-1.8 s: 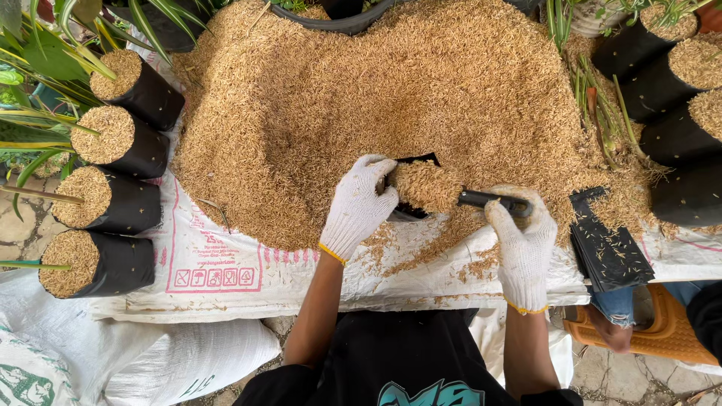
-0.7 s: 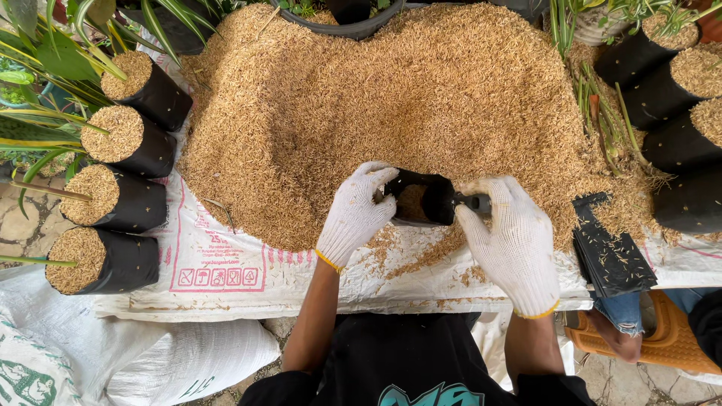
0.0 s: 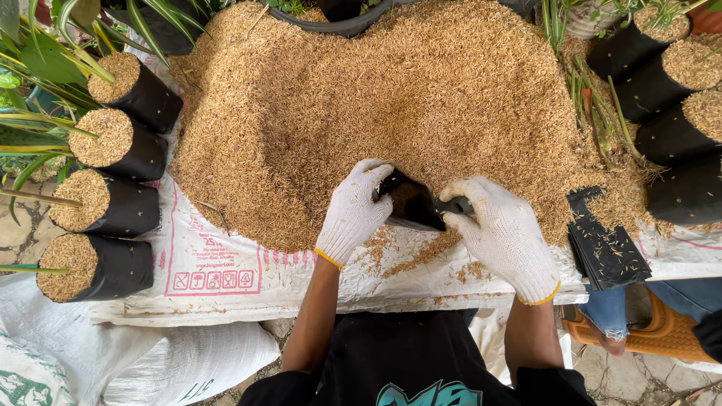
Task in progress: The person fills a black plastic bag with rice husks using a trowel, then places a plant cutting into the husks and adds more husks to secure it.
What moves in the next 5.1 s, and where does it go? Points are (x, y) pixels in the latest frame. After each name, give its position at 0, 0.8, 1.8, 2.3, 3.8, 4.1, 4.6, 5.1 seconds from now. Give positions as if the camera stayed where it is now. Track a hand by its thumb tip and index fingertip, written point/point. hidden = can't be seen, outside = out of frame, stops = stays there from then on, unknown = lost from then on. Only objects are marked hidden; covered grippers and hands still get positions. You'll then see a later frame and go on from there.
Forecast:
black garden trowel: (438, 208) (492, 177) (437, 154) (447, 153) (457, 219) (451, 213) (448, 210) (458, 198)
right hand: (446, 220)/(447, 201) (522, 189)/(538, 177) (440, 166)/(454, 171) (453, 163)/(468, 166) (474, 229)/(499, 223) (466, 222)/(489, 217) (452, 214)/(462, 206) (464, 206)/(472, 198)

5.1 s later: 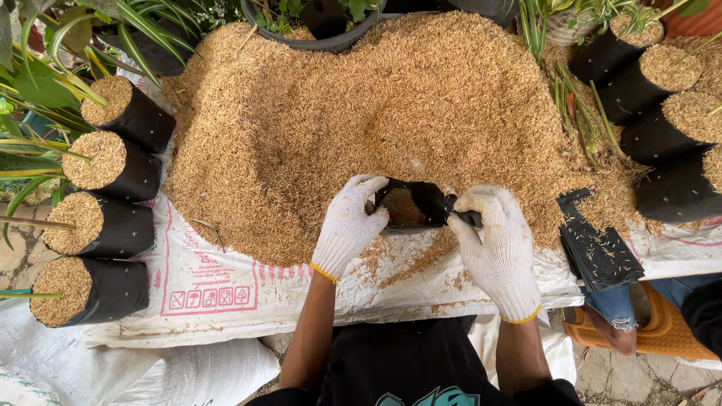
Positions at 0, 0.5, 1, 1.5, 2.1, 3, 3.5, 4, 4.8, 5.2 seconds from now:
black garden trowel: (447, 206) (435, 210) (431, 210) (430, 214) (496, 188) (456, 153) (468, 151) (487, 183) (459, 220) (450, 222)
left hand: (382, 209)/(387, 183) (385, 211)/(389, 182) (384, 210)/(387, 184) (384, 208)/(386, 181) (379, 212)/(384, 184) (396, 243)/(372, 185) (396, 243)/(374, 186) (377, 214)/(376, 191) (382, 204)/(383, 184) (379, 209)/(383, 186)
right hand: (453, 214)/(460, 206) (444, 228)/(451, 216) (432, 227)/(433, 217) (439, 233)/(435, 222) (528, 207)/(559, 207) (462, 164)/(478, 165) (483, 156)/(495, 160) (511, 191)/(529, 193) (485, 227)/(508, 223) (475, 226)/(499, 223)

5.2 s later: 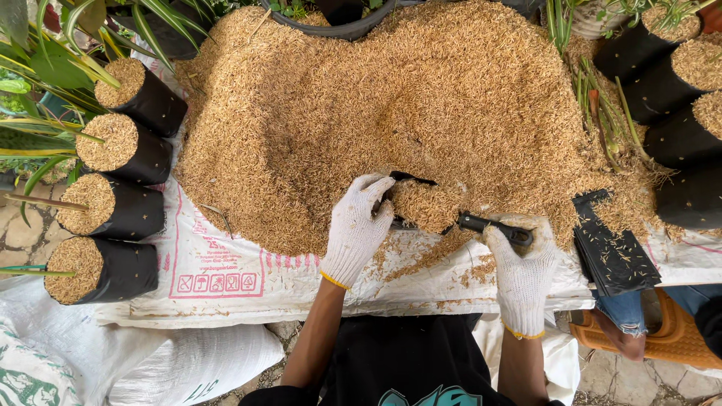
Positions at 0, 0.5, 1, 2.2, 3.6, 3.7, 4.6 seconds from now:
black garden trowel: (460, 219) (458, 217) (450, 208) (455, 209) (440, 133) (446, 138) (491, 190)
left hand: (388, 203)/(393, 179) (387, 206)/(393, 182) (388, 203)/(392, 181) (391, 203)/(396, 185) (406, 245)/(382, 182) (404, 242)/(376, 179) (410, 192)/(415, 177)
right hand: (486, 225)/(511, 222) (479, 223)/(507, 218) (459, 214)/(478, 199) (457, 223)/(461, 208) (449, 143)/(466, 143) (455, 147)/(473, 149) (514, 204)/(537, 204)

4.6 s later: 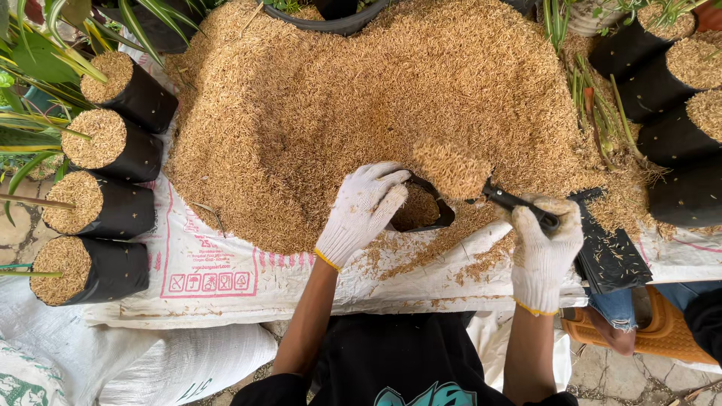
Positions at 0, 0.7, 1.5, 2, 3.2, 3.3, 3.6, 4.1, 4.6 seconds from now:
black garden trowel: (487, 189) (470, 221) (458, 217) (469, 214) (437, 214) (436, 215) (445, 211) (449, 206) (520, 204)
left hand: (406, 191)/(411, 176) (391, 195)/(395, 187) (389, 198)/(393, 189) (402, 203)/(393, 186) (406, 234)/(398, 224) (402, 234)/(397, 225) (397, 230)/(393, 222) (390, 247)/(361, 168) (401, 240)/(379, 174)
right hand: (510, 203)/(533, 203) (486, 231)/(516, 223) (474, 227)/(504, 223) (482, 216)/(513, 198) (441, 226)/(446, 208) (444, 226)/(447, 209) (445, 217)/(448, 205) (475, 216)/(501, 207) (527, 219)/(550, 222)

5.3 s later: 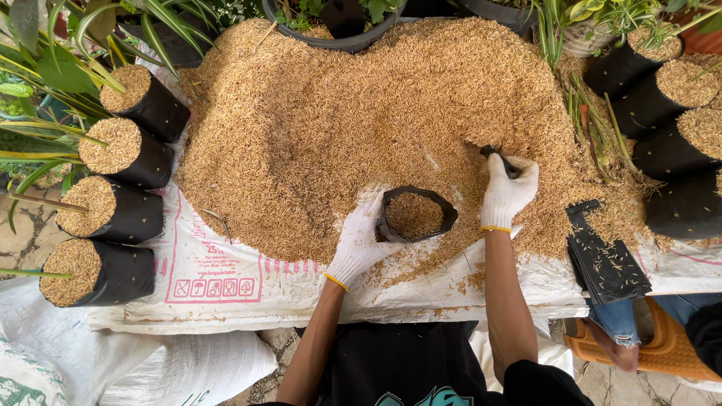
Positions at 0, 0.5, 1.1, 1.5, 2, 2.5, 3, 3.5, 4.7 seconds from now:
black garden trowel: (486, 150) (502, 168) (494, 212) (469, 225) (462, 224) (484, 220) (471, 221) (459, 219) (461, 229)
left hand: (409, 248)/(385, 193) (411, 245)/(384, 192) (405, 246)/(393, 191) (411, 246)/(392, 187) (411, 244)/(389, 188) (402, 246)/(388, 192) (409, 241)/(394, 193) (414, 252)/(394, 212) (397, 247)/(392, 194)
right hand: (496, 158)/(510, 158) (518, 182)/(536, 183) (523, 222)/(539, 219) (489, 235)/(511, 221) (481, 232)/(503, 217) (510, 230)/(518, 221) (490, 228)/(503, 219) (473, 234)/(487, 200) (469, 239)/(477, 220)

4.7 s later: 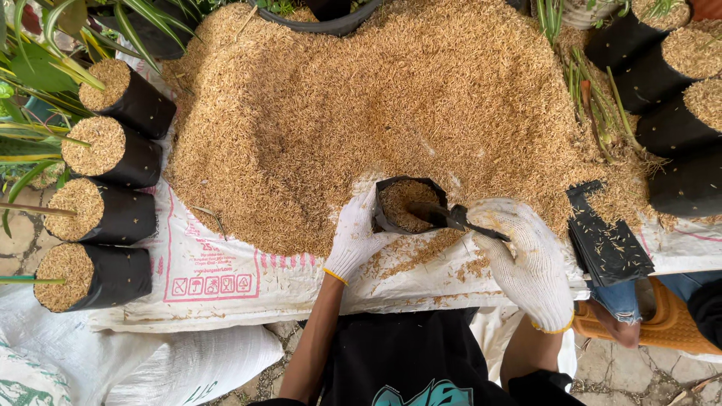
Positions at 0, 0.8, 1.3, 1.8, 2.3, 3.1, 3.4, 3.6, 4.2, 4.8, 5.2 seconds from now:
black garden trowel: (455, 218) (465, 204) (507, 175) (443, 131) (452, 118) (479, 138) (489, 169) (483, 187) (463, 204) (478, 205) (489, 197)
left hand: (391, 235)/(384, 181) (407, 235)/(380, 178) (408, 235)/(388, 198) (405, 235)/(386, 198) (403, 234)/(384, 194) (406, 229)/(383, 182) (404, 233)/(384, 190) (408, 221)/(379, 182) (403, 232)/(382, 185) (397, 228)/(381, 180) (394, 228)/(379, 179)
right hand: (463, 227)/(471, 207) (485, 215)/(484, 198) (519, 183)/(540, 177) (450, 148)/(461, 147) (459, 123)/(471, 121) (504, 154)/(517, 143) (519, 184)/(531, 170) (513, 198)/(527, 185) (482, 216)/(500, 201) (509, 220)/(516, 202) (512, 205)/(526, 198)

